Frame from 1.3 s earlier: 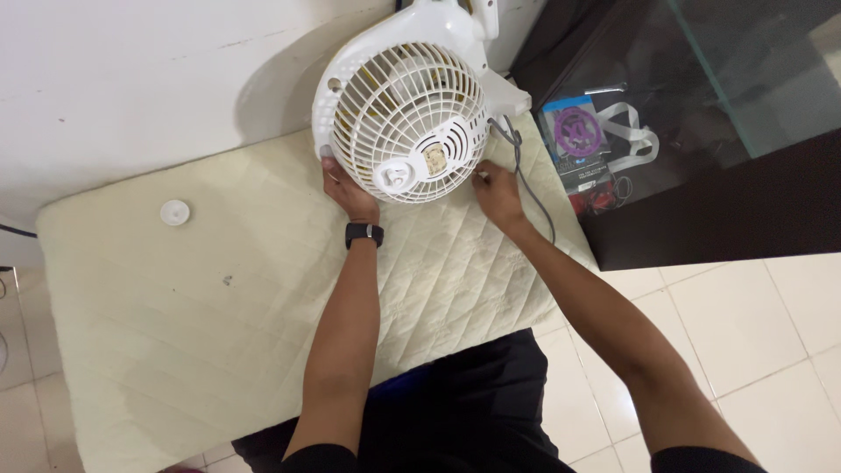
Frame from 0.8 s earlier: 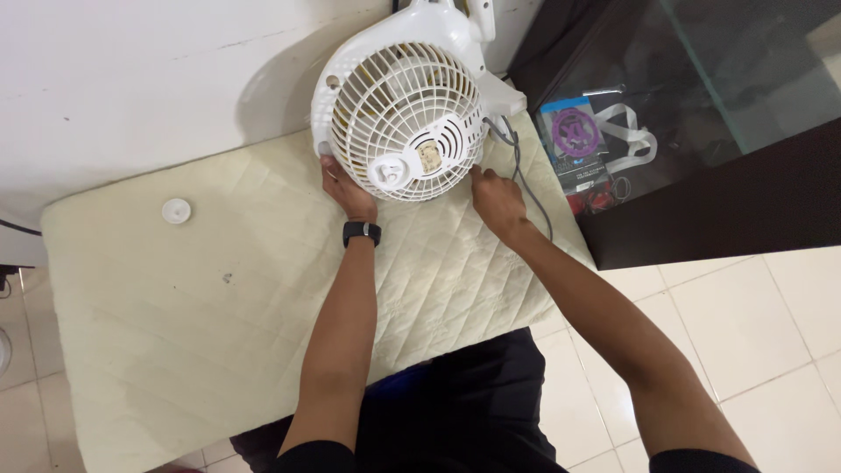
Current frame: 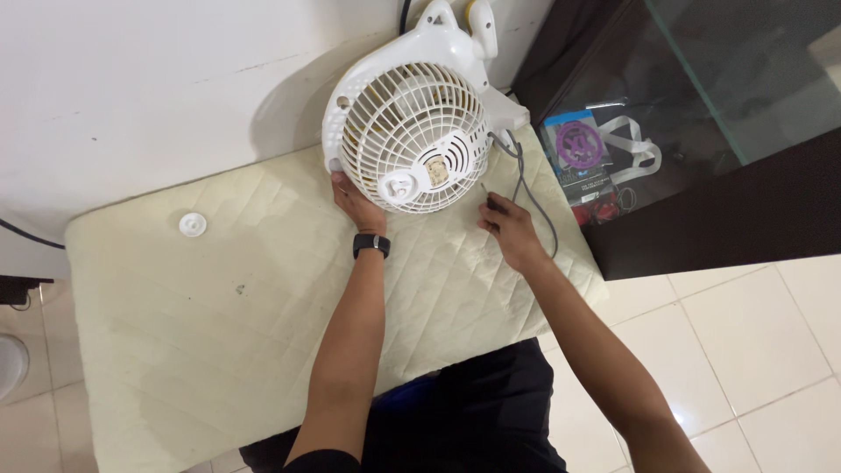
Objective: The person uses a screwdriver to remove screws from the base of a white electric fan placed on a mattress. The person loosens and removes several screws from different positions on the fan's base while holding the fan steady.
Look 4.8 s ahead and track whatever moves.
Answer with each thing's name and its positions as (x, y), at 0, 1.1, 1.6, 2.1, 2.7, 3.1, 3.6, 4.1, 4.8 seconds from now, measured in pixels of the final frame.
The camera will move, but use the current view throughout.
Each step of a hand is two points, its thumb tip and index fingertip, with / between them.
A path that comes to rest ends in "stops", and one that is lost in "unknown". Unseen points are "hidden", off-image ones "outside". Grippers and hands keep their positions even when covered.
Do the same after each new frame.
small black-handled screwdriver: (491, 201) (493, 201) (483, 194) (480, 189) (481, 188) (487, 191) (489, 195) (485, 187) (482, 185)
right hand: (486, 207)/(486, 193) (486, 199)/(487, 189) (486, 208)/(483, 185) (485, 203)/(479, 179) (480, 194)/(484, 179) (482, 184)/(479, 180) (478, 197)/(482, 178) (485, 201)/(484, 181) (483, 194)/(482, 177)

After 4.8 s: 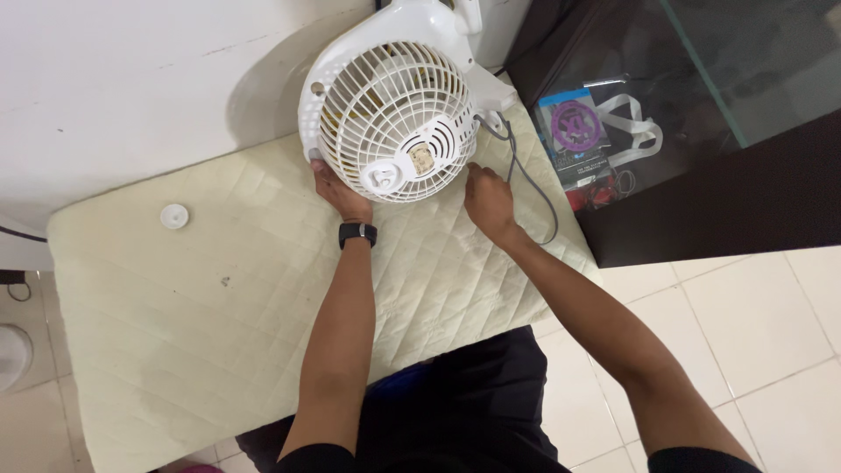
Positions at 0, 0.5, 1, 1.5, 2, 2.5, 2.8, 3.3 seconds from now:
white electric fan: (396, 110) (398, 109) (396, 112) (398, 115) (394, 191) (374, 220) (366, 218) (360, 221)
small black-handled screwdriver: (470, 169) (476, 176) (477, 177) (491, 203) (535, 206) (497, 190) (483, 206) (451, 256)
left hand: (314, 164)/(330, 144) (317, 165)/(330, 145) (314, 168)/(332, 150) (319, 167)/(330, 151) (304, 216)/(333, 212) (279, 216)/(303, 229) (274, 214)/(274, 217) (261, 216)/(271, 202)
right hand: (472, 179)/(470, 161) (474, 166)/(467, 161) (475, 165)/(467, 166) (472, 199)/(472, 198) (519, 212)/(517, 207) (480, 190)/(481, 184) (465, 203)/(466, 186) (435, 253)/(437, 239)

